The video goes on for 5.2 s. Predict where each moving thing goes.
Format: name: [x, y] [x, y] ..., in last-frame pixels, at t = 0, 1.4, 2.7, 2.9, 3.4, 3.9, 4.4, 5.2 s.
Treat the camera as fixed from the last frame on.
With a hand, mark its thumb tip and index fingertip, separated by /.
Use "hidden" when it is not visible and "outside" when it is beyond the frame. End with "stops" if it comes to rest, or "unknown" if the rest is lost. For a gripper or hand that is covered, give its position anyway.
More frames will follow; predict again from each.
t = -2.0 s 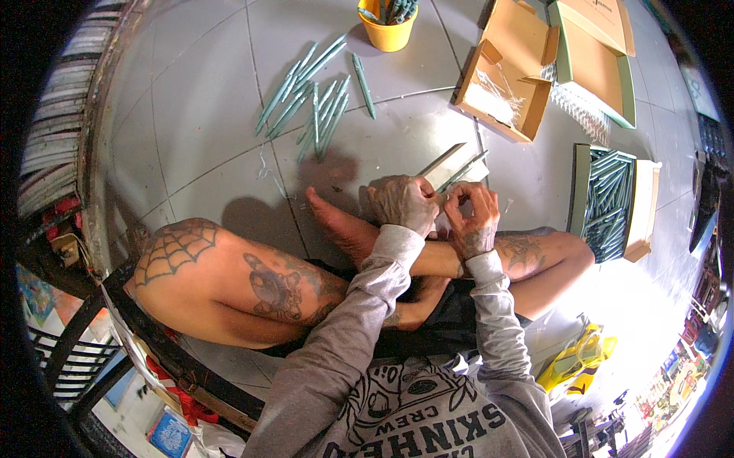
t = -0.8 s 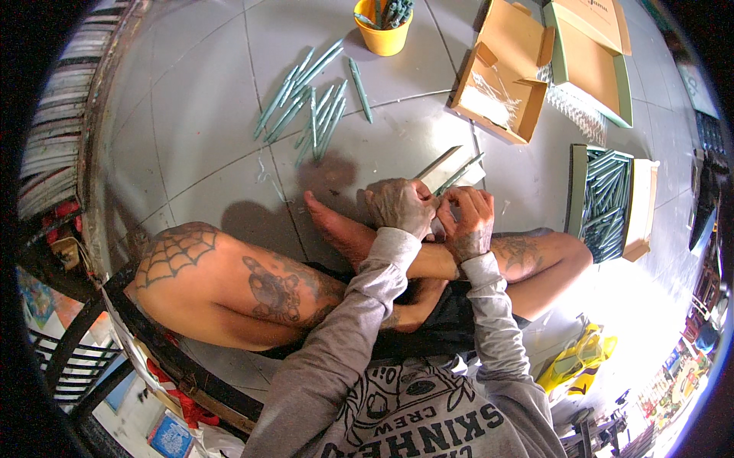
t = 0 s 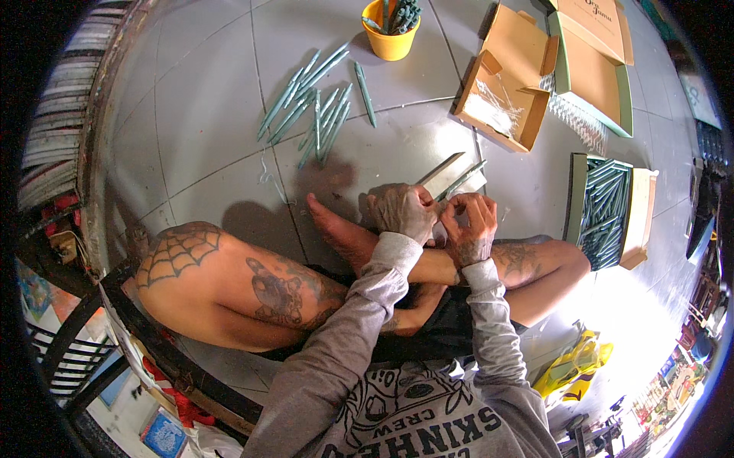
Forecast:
right hand: [451, 207]/[457, 204] [454, 209]/[459, 209] [453, 208]/[461, 203] [456, 208]/[462, 202] [449, 208]/[460, 203] [453, 205]/[462, 201] [439, 218]/[448, 209] [437, 212]/[444, 207]

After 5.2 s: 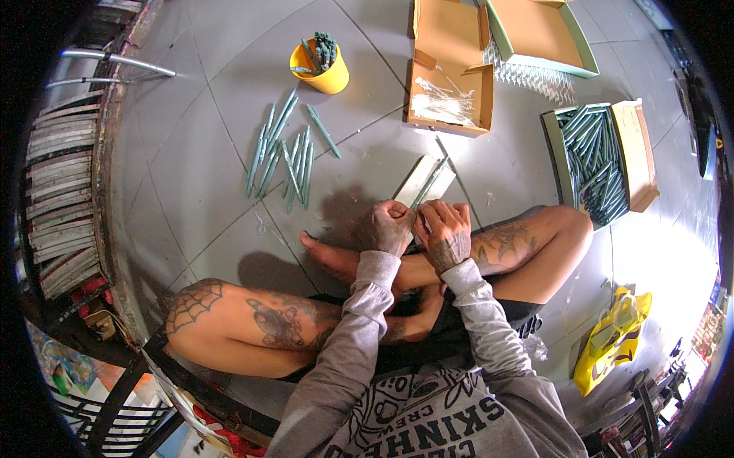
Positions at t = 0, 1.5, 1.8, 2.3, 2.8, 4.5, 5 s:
left hand: [419, 211]/[408, 215] [417, 212]/[409, 215] [416, 213]/[407, 214] [413, 212]/[405, 213] [413, 213]/[406, 213] [440, 160]/[434, 156] [455, 166]/[443, 158]

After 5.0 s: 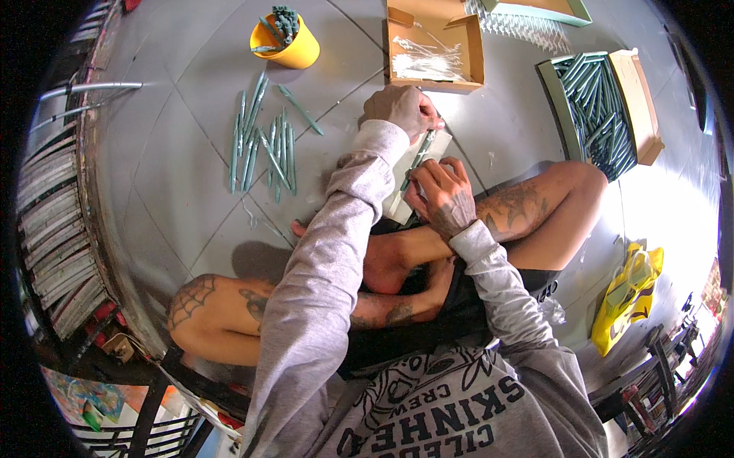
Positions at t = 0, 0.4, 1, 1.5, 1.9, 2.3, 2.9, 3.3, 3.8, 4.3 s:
right hand: [416, 187]/[419, 179] [417, 187]/[418, 178] [417, 187]/[419, 180] [415, 189]/[417, 180] [415, 189]/[416, 180] [445, 171]/[438, 146] [448, 177]/[430, 141] [450, 181]/[430, 142] [449, 186]/[426, 145] [449, 178]/[433, 137]

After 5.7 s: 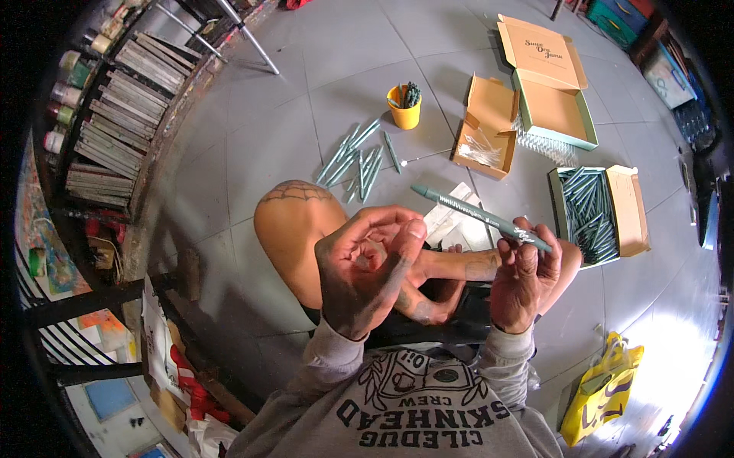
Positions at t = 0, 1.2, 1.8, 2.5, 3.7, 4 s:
green pen with white lettering: [482, 215] [490, 224] [490, 224] [490, 224] [499, 228] [500, 228]
left hand: [415, 232]/[411, 220] [432, 213]/[432, 204] [435, 211]/[431, 206] [438, 217]/[431, 205] [448, 215]/[440, 204] [451, 215]/[440, 205]
right hand: [528, 254]/[537, 228] [532, 272]/[551, 247] [533, 269]/[550, 245] [529, 270]/[544, 246] [535, 280]/[555, 251] [537, 278]/[556, 257]

